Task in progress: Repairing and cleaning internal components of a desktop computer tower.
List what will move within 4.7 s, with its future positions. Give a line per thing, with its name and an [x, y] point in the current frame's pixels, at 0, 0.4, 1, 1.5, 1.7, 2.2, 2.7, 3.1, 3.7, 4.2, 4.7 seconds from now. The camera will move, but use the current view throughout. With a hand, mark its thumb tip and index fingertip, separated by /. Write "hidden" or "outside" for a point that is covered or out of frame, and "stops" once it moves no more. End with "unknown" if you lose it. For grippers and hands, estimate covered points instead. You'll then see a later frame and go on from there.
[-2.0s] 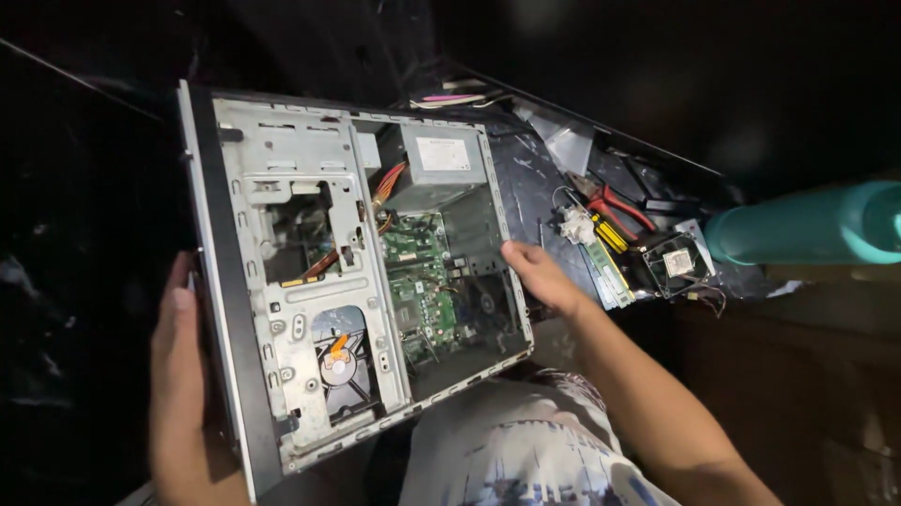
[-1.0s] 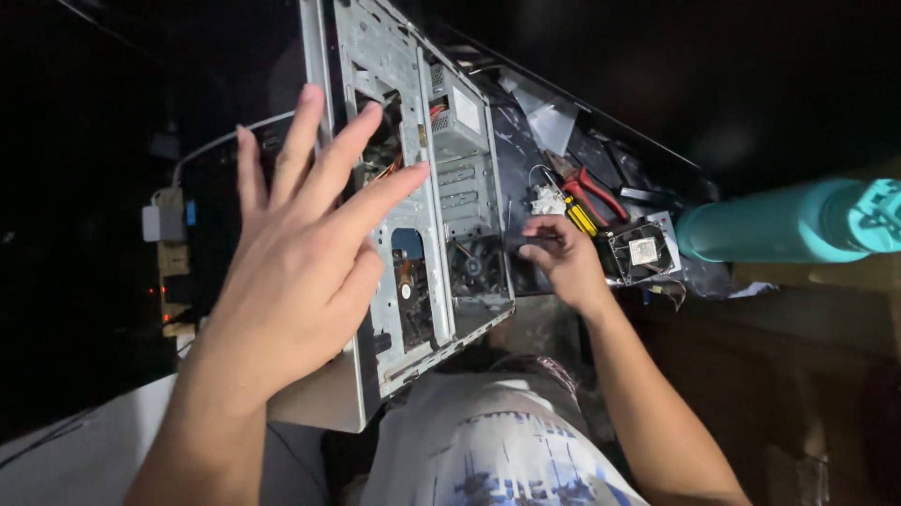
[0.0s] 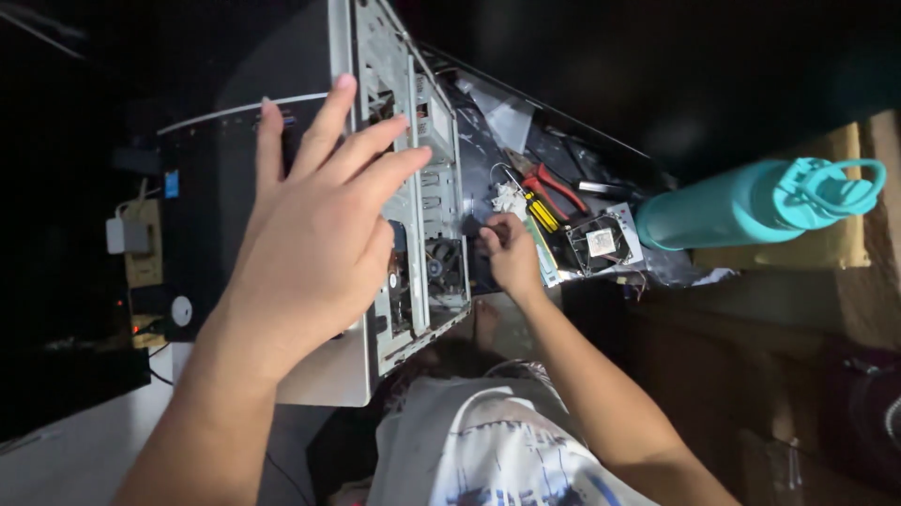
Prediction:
desktop computer tower: [359, 211] [340, 216] [302, 188] [293, 188] [300, 169] [313, 169] [326, 192] [370, 187] [349, 199] [338, 202] [281, 198]
black power adapter with cable: [137, 160] [137, 160] [137, 160] [137, 160] [137, 160] [137, 160] [137, 160] [137, 160] [137, 160] [137, 160] outside
small black brush: [481, 233] [499, 240] [502, 216] stops
left hand: [378, 221]/[422, 157] [321, 225]/[364, 159] [119, 186]/[123, 168] [153, 208]/[189, 209] [168, 215]/[199, 216] [196, 214]/[215, 219] [206, 223]/[229, 222] [245, 216]/[278, 219] [232, 191]/[221, 173] [168, 140]/[169, 141] [115, 106]/[112, 101]
right hand: [484, 233]/[490, 229] [500, 250]/[503, 237] [440, 257]/[448, 246] [444, 236]/[463, 222] [443, 221]/[464, 204] [439, 219]/[465, 202] [438, 233]/[462, 213] [456, 234]/[482, 218] [450, 235]/[482, 207] [445, 238]/[471, 214] [395, 235]/[420, 209]

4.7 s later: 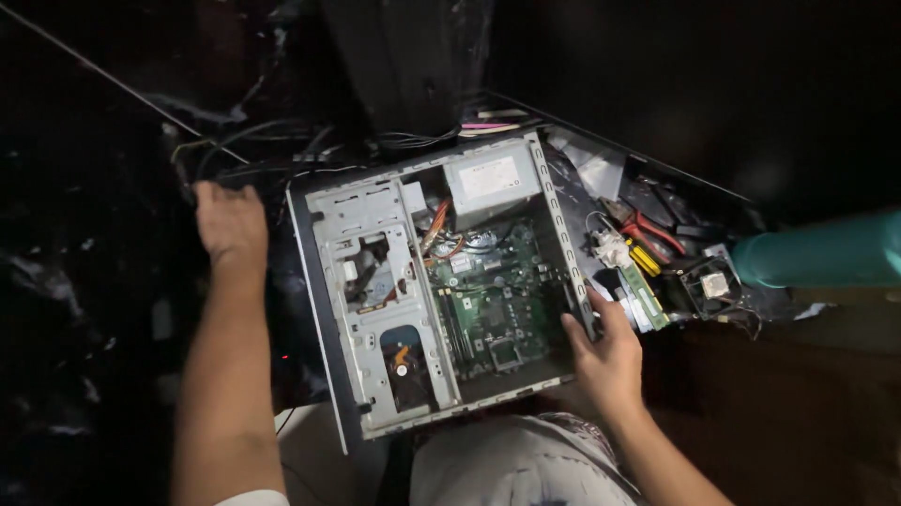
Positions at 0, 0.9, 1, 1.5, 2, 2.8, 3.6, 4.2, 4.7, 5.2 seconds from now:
desktop computer tower: [443, 288] [460, 270] [461, 257] [459, 249] [425, 278] [475, 272] [493, 284] [496, 282] [471, 280] [470, 278]
yellow and black screwdriver: [641, 256] [641, 256] [641, 256] [641, 256] [641, 256] [641, 256] hidden hidden [666, 224] [619, 326]
black power adapter with cable: [187, 180] [236, 201] [234, 195] [162, 128] hidden hidden hidden hidden hidden hidden
left hand: [248, 200]/[241, 194] [246, 220]/[245, 220] [240, 215]/[240, 219] [153, 124]/[149, 149] [239, 175]/[200, 152] [569, 315]/[541, 300] [569, 280]/[544, 264] [569, 278]/[552, 274] [547, 275]/[531, 273] [549, 276]/[531, 270]
right hand: [567, 318]/[585, 289] [426, 247]/[421, 259] [431, 247]/[422, 256] [424, 247]/[423, 251] [388, 260]/[390, 257] [597, 292]/[587, 261] [657, 269]/[655, 250] [647, 247]/[648, 230] [681, 252]/[690, 227] [635, 338]/[625, 322]

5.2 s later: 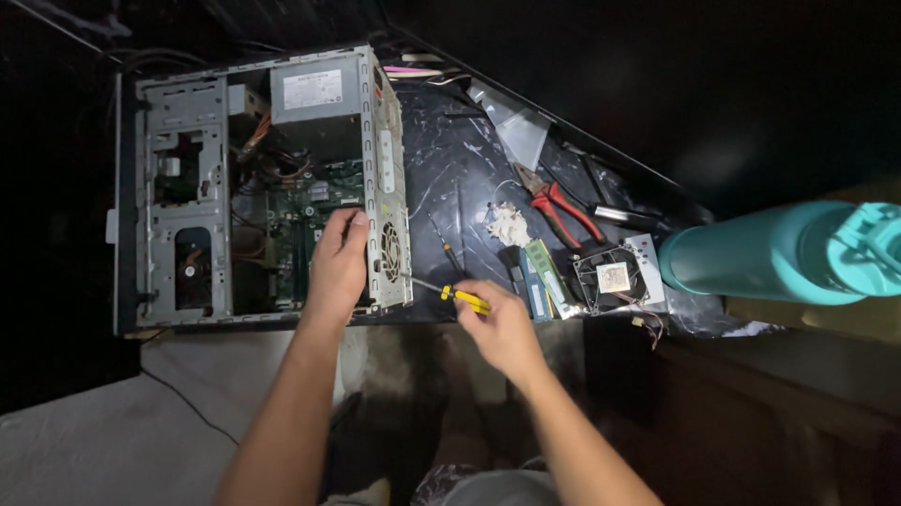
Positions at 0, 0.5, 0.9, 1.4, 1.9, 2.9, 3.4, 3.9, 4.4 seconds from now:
desktop computer tower: [260, 197] [264, 198] [264, 191] [286, 203] [297, 182] [261, 173] [228, 185] [196, 191] [192, 179]
yellow and black screwdriver: [460, 295] [454, 294] [455, 278] [450, 294] [452, 276] [339, 283] [210, 342] [145, 323] [43, 356]
left hand: [360, 217]/[363, 215] [356, 212]/[365, 213] [402, 229]/[376, 219] [383, 246]/[370, 234] [320, 213]/[344, 194] [229, 209]/[278, 199] [161, 215]/[219, 203] [114, 220]/[174, 208] [107, 201]/[177, 195]
right hand: [456, 305]/[457, 289] [461, 292]/[457, 293] [456, 267]/[455, 286] [457, 279]/[468, 293] [437, 286]/[462, 272] [290, 307]/[314, 269] [163, 397]/[182, 359] [81, 376]/[131, 337] outside

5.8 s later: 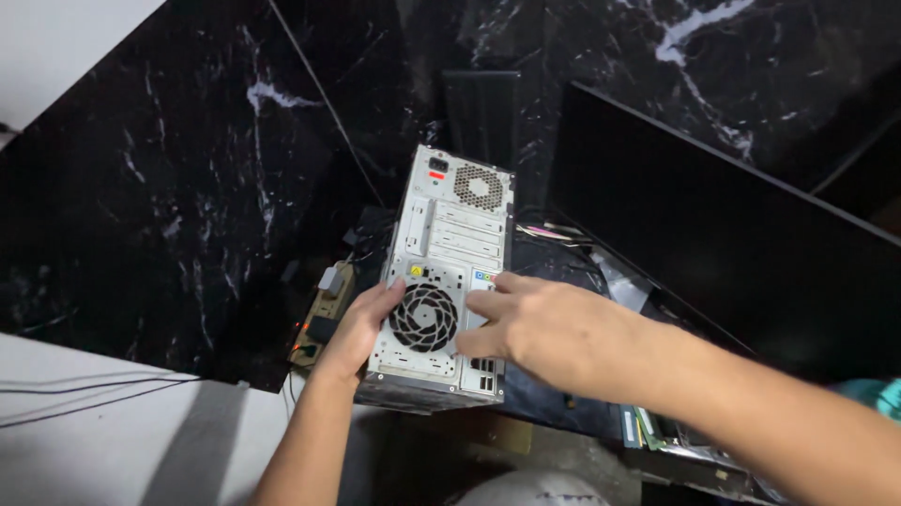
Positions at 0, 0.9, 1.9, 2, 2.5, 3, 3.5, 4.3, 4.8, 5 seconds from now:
desktop computer tower: [443, 278] [449, 278] [448, 273] [445, 274] [441, 278] [448, 275] [451, 276] [466, 279] stops
yellow and black screwdriver: hidden hidden [460, 340] [474, 323] [456, 337] hidden hidden hidden [494, 360] [504, 357]
left hand: [398, 280]/[424, 278] [405, 280]/[423, 283] [406, 292]/[440, 297] [403, 293]/[437, 297] [399, 294]/[428, 297] [405, 300]/[435, 304] [409, 301]/[437, 305] [456, 310]/[479, 324] [435, 310]/[460, 317] [426, 308]/[452, 313]
right hand: [498, 358]/[475, 347] [483, 350]/[482, 333] [482, 344]/[489, 330] [483, 345]/[482, 330] [455, 336]/[458, 319] [486, 311]/[477, 340] [474, 298]/[460, 314] [514, 314]/[500, 305] [538, 325]/[515, 331] [504, 314]/[506, 305]

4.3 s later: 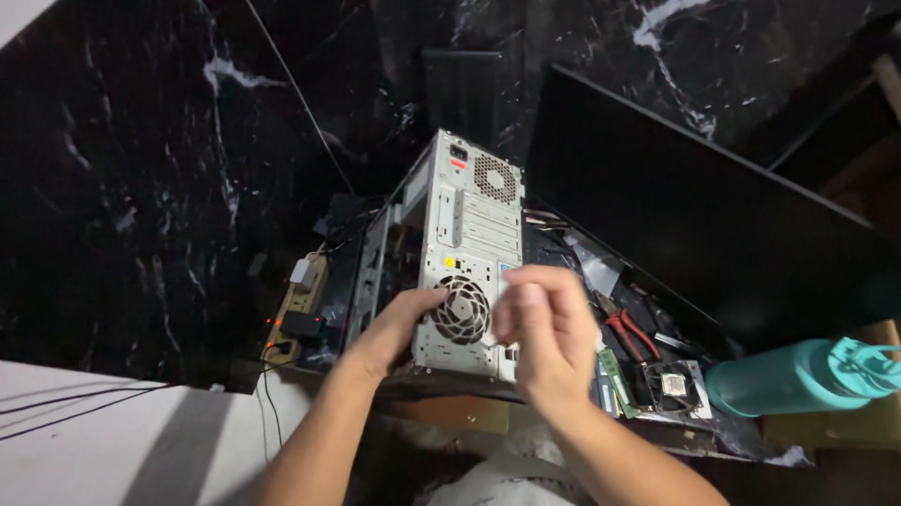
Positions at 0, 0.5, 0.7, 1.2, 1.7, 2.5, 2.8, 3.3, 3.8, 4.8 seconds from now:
yellow and black screwdriver: hidden [500, 345] [513, 342] [506, 347] [491, 353] [487, 365] [495, 364] [517, 346] [481, 351] [592, 322]
left hand: [439, 293]/[462, 306] [417, 294]/[442, 300] [408, 292]/[433, 296] [389, 285]/[414, 290] [406, 281]/[433, 283] [402, 279]/[428, 285] [409, 284]/[437, 287] [393, 284]/[420, 287] [392, 290]/[420, 291] [397, 293]/[413, 284]
right hand: [518, 297]/[501, 288] [544, 307]/[520, 314] [513, 298]/[509, 288] [519, 353]/[516, 344] [506, 364]/[520, 345] [510, 376]/[512, 354] [500, 370]/[506, 348] [505, 371]/[497, 345] [471, 361]/[484, 339] [583, 336]/[591, 329]

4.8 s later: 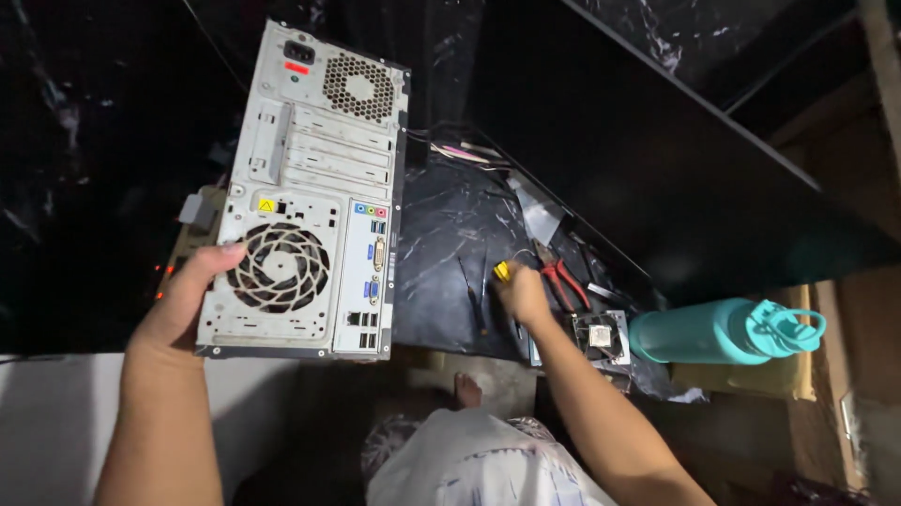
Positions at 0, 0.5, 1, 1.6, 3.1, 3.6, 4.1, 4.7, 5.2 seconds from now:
desktop computer tower: [307, 204] [339, 214] [338, 199] [356, 197] [323, 199] [304, 202] [318, 198] [308, 214] [289, 210]
yellow and black screwdriver: [504, 271] [582, 279] [499, 272] [343, 261] [206, 306] [179, 311] [213, 299] hidden hidden
left hand: [237, 250]/[270, 237] [263, 274]/[295, 263] [258, 255]/[297, 241] [303, 248]/[333, 262] [247, 230]/[276, 223] [199, 213]/[259, 217] [239, 231]/[274, 231] [230, 235]/[258, 237] [211, 242]/[242, 232]
right hand: [494, 286]/[502, 279] [551, 256]/[551, 257] unknown

